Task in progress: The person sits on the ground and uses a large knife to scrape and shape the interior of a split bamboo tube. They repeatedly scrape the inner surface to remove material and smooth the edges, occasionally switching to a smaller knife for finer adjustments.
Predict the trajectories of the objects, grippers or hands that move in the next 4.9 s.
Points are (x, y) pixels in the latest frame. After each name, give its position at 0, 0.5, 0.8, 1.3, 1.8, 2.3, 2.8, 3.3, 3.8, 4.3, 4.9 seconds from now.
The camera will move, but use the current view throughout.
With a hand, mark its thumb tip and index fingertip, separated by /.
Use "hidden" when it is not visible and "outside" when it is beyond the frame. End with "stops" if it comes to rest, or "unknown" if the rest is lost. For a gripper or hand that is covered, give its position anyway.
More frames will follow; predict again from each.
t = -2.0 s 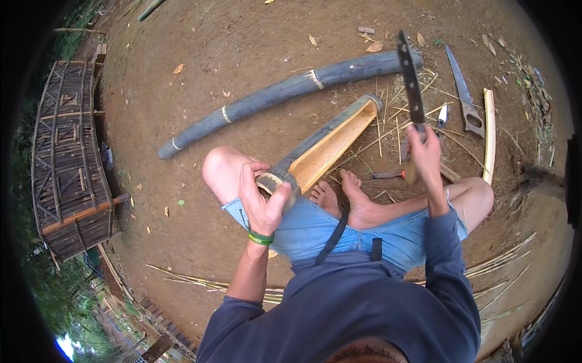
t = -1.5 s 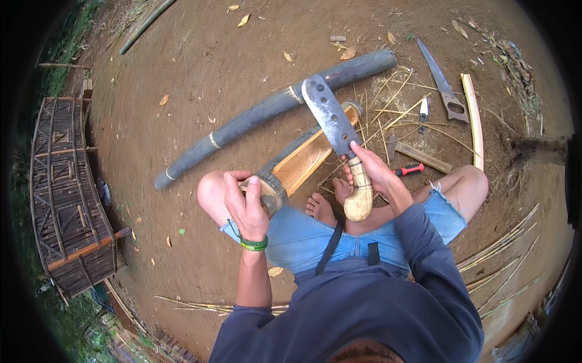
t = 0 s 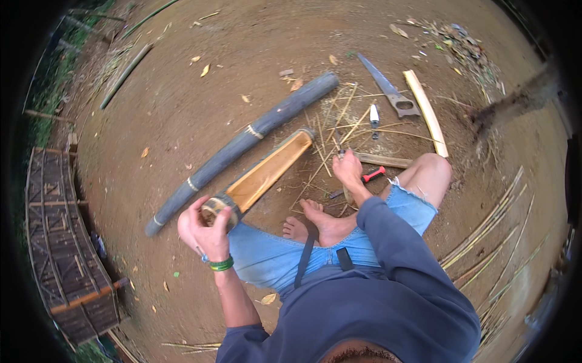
split hollow bamboo tube: (264, 176) (256, 170) (251, 164) (248, 158) (254, 168) (257, 168) (260, 168) (258, 168) (258, 168) (259, 169) (259, 183)
large cleaver with perforated blade and wooden handle: (338, 148) (322, 144) stops
small knife with black handle: (375, 122) (375, 118) (359, 125) (309, 149) (302, 170) (311, 160) (313, 165) (310, 167) (303, 164) (288, 181) (258, 221)
left hand: (224, 208)/(207, 198) (222, 190)/(205, 177) (225, 177)/(207, 167) (223, 156)/(209, 150) (235, 191)/(218, 174) (244, 199)/(223, 178) (254, 205)/(235, 182) (250, 202)/(231, 180) (248, 207)/(231, 185) (250, 202)/(232, 182) (241, 212)/(222, 196)
right hand: (334, 155)/(343, 157) (379, 123)/(382, 124) (381, 110)/(387, 108) (320, 149)/(318, 151) (306, 165)/(306, 179) (311, 160)/(319, 166) (316, 164)/(326, 174) (314, 167)/(323, 177) (305, 164)/(312, 176) (290, 186)/(294, 198) (262, 225)/(274, 239)

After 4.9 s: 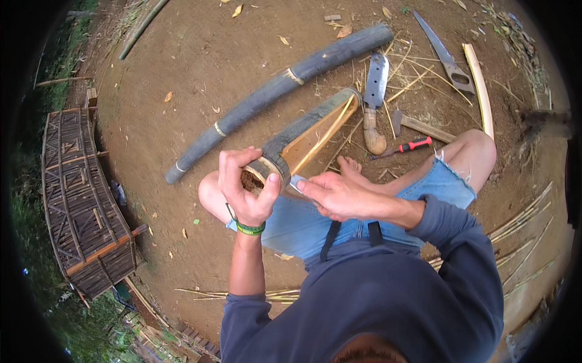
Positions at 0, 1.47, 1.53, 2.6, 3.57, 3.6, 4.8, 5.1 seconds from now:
split hollow bamboo tube: (305, 139) (314, 144) (317, 143) (312, 140) (320, 138) (319, 139) (327, 143) (321, 138)
small knife with black handle: (299, 184) (316, 193) (319, 192) (335, 162) (316, 197) (315, 198) (345, 178) (343, 178)
left hand: (280, 171)/(258, 151) (294, 194)/(271, 177) (296, 189)/(272, 173) (279, 182)/(257, 169) (294, 198)/(270, 181) (292, 197)/(269, 180) (308, 200)/(285, 183) (275, 186)/(266, 173)
right hand: (300, 186)/(310, 201) (326, 209)/(332, 192) (328, 204)/(335, 188) (341, 174)/(349, 171) (314, 199)/(323, 216) (314, 198)/(322, 216) (361, 194)/(363, 183) (350, 189)/(360, 185)

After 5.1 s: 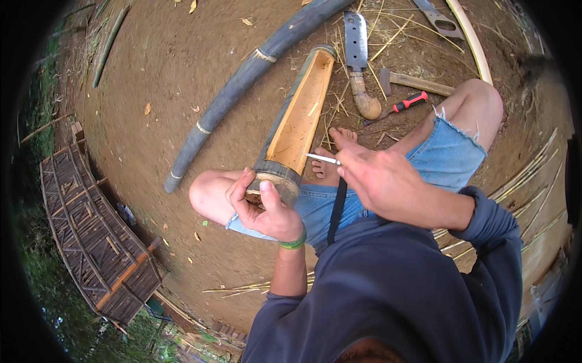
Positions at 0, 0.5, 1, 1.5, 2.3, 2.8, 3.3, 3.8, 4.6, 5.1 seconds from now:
split hollow bamboo tube: (298, 120) (299, 106) (278, 96) (273, 89) (274, 81) (266, 75) (267, 82) (267, 87) (265, 90) (281, 88)
small knife with black handle: (332, 161) (319, 158) (308, 119) (346, 64) (342, 65) (343, 70) (344, 66) (331, 77) (316, 88) (303, 124)
left hand: (260, 185)/(247, 172) (257, 162)/(241, 155) (227, 121)/(223, 121) (208, 105)/(212, 105) (237, 118)/(225, 108) (233, 108)/(221, 99) (228, 118)/(218, 111) (237, 113)/(225, 106) (231, 119)/(222, 113) (252, 116)/(239, 110)
right hand: (343, 171)/(354, 164) (342, 170)/(341, 161) (330, 130)/(333, 119) (346, 65)/(348, 72) (343, 57)/(356, 67) (345, 63)/(355, 74) (341, 59)/(352, 73) (335, 69)/(348, 88) (319, 79)/(332, 100) (307, 112)/(324, 136)

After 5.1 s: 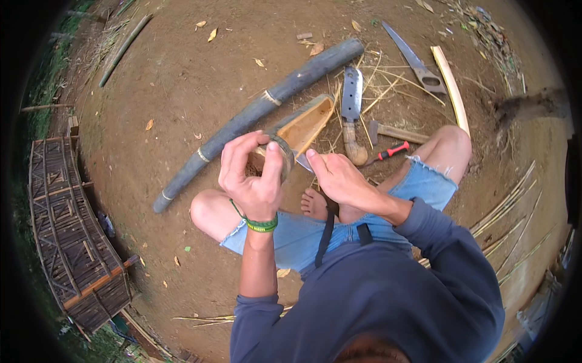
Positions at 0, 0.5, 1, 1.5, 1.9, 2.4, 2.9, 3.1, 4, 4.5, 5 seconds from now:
split hollow bamboo tube: (298, 130) (310, 131) (314, 135) (306, 138) (305, 134) (300, 138) (306, 150) (310, 144) (323, 117) (319, 114) (311, 100)
small knife with black handle: (306, 162) (311, 169) (307, 173) (332, 171) (316, 186) (299, 187) (334, 165) (323, 182) (347, 127) (327, 158) (348, 112)
left hand: (272, 148)/(263, 142) (284, 153)/(276, 145) (286, 159)/(277, 152) (269, 166)/(261, 159) (266, 166)/(259, 159) (264, 171)/(261, 163) (274, 183)/(269, 177) (277, 179)/(269, 175) (304, 150)/(285, 142) (301, 138)/(286, 129) (297, 126)/(278, 119)
right hand: (311, 152)/(320, 175) (318, 165)/(322, 182) (313, 162)/(310, 180) (336, 173)/(338, 185) (323, 193)/(329, 195) (309, 201)/(317, 194) (340, 180)/(346, 179) (332, 196)/(337, 192) (351, 160)/(355, 153) (338, 179)/(343, 165) (354, 135)/(359, 133)

